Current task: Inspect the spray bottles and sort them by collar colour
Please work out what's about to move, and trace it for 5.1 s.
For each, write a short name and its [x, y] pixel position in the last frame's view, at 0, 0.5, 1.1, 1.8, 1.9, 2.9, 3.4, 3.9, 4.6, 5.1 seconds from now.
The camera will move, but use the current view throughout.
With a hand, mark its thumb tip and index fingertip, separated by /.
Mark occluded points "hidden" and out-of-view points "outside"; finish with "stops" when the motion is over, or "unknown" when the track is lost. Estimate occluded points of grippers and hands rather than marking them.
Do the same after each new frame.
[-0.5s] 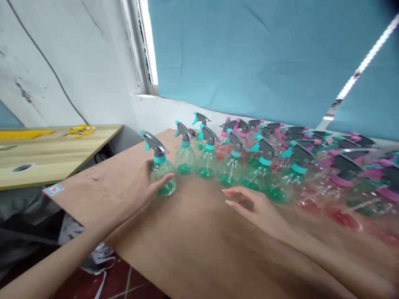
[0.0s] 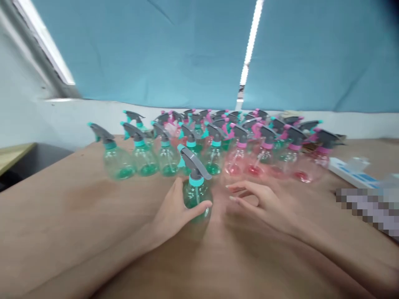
green spray bottle with teal collar: [197, 191] [258, 187] [264, 184] [274, 183] [276, 181] [263, 163] [260, 160] [259, 161] [257, 164] [259, 164]
left hand: [207, 200]/[193, 180] [266, 198]/[250, 177] [269, 196]/[255, 177] [267, 203]/[262, 176] [264, 204]/[262, 176] [232, 208]/[235, 178] [230, 207]/[233, 182] stops
right hand: [236, 198]/[229, 192] [326, 212]/[335, 191] [332, 213]/[344, 199] [283, 205]/[275, 170] [274, 196]/[263, 159] [253, 164]/[257, 159] [254, 159]/[257, 162] [250, 164]/[242, 156] [252, 167]/[242, 160] [252, 167]/[242, 159]

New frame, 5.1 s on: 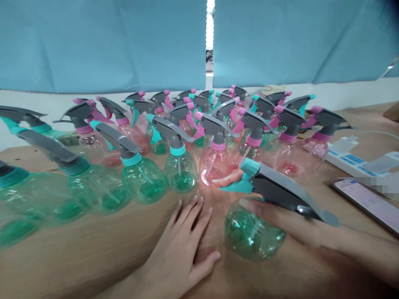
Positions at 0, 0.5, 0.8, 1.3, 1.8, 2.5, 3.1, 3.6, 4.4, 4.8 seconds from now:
green spray bottle with teal collar: [257, 218] [259, 220] [260, 221] stops

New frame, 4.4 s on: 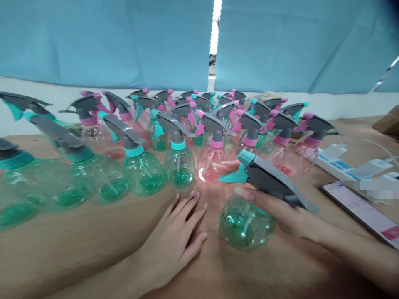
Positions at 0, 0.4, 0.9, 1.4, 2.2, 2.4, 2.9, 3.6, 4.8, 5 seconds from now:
right hand: [235, 190]/[223, 190] [236, 192]/[245, 209] [235, 189]/[222, 188] [236, 191]/[223, 191] [248, 192]/[245, 196] [243, 192]/[238, 199] [238, 191]/[221, 180] [240, 189]/[223, 183] [241, 190]/[242, 200] [244, 194]/[244, 190]

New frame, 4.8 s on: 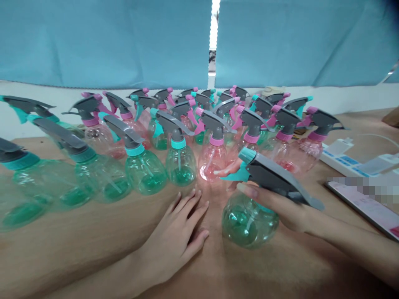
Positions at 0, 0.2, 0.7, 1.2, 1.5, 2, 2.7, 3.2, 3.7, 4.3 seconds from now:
green spray bottle with teal collar: [252, 207] [253, 208] [259, 209] [252, 206] [242, 213] [162, 262] outside outside outside outside
green spray bottle with teal collar: [16, 200] [16, 200] [16, 200] [16, 200] [16, 200] [16, 200] [16, 200] [16, 200] outside outside
left hand: [205, 230]/[210, 205] [205, 230]/[210, 205] [205, 223]/[212, 202] [233, 250]/[226, 198] [241, 259]/[230, 201] outside/[159, 236] outside outside outside outside
right hand: [242, 188]/[243, 197] [245, 191]/[245, 188] [244, 187]/[244, 188] [241, 186]/[229, 174] [230, 192]/[220, 177] [79, 287]/[94, 236] unknown

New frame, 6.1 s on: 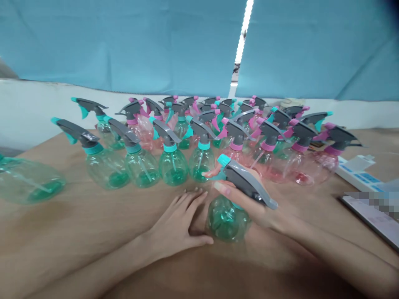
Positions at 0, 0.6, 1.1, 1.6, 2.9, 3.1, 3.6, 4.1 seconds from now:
green spray bottle with teal collar: [231, 209] [237, 209] [236, 207] [235, 208] [238, 213] [239, 213] [237, 206] [237, 207]
left hand: [214, 242]/[212, 194] [212, 233]/[211, 197] [210, 224]/[211, 199] stops
right hand: [216, 188]/[216, 184] [225, 185]/[243, 197] [224, 190]/[216, 181] [221, 197]/[213, 177] [224, 195]/[229, 199] [226, 194]/[232, 196] [223, 190]/[214, 191] [224, 197]/[216, 176]

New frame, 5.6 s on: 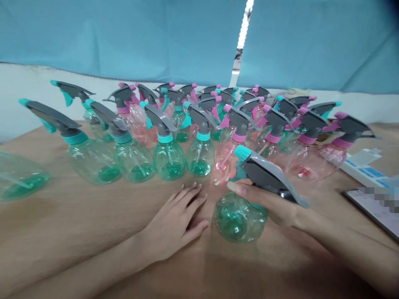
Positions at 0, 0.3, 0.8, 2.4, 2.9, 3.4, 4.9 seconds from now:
right hand: [228, 188]/[255, 204] [232, 189]/[238, 194] [226, 187]/[211, 183] [226, 185]/[208, 155] unknown

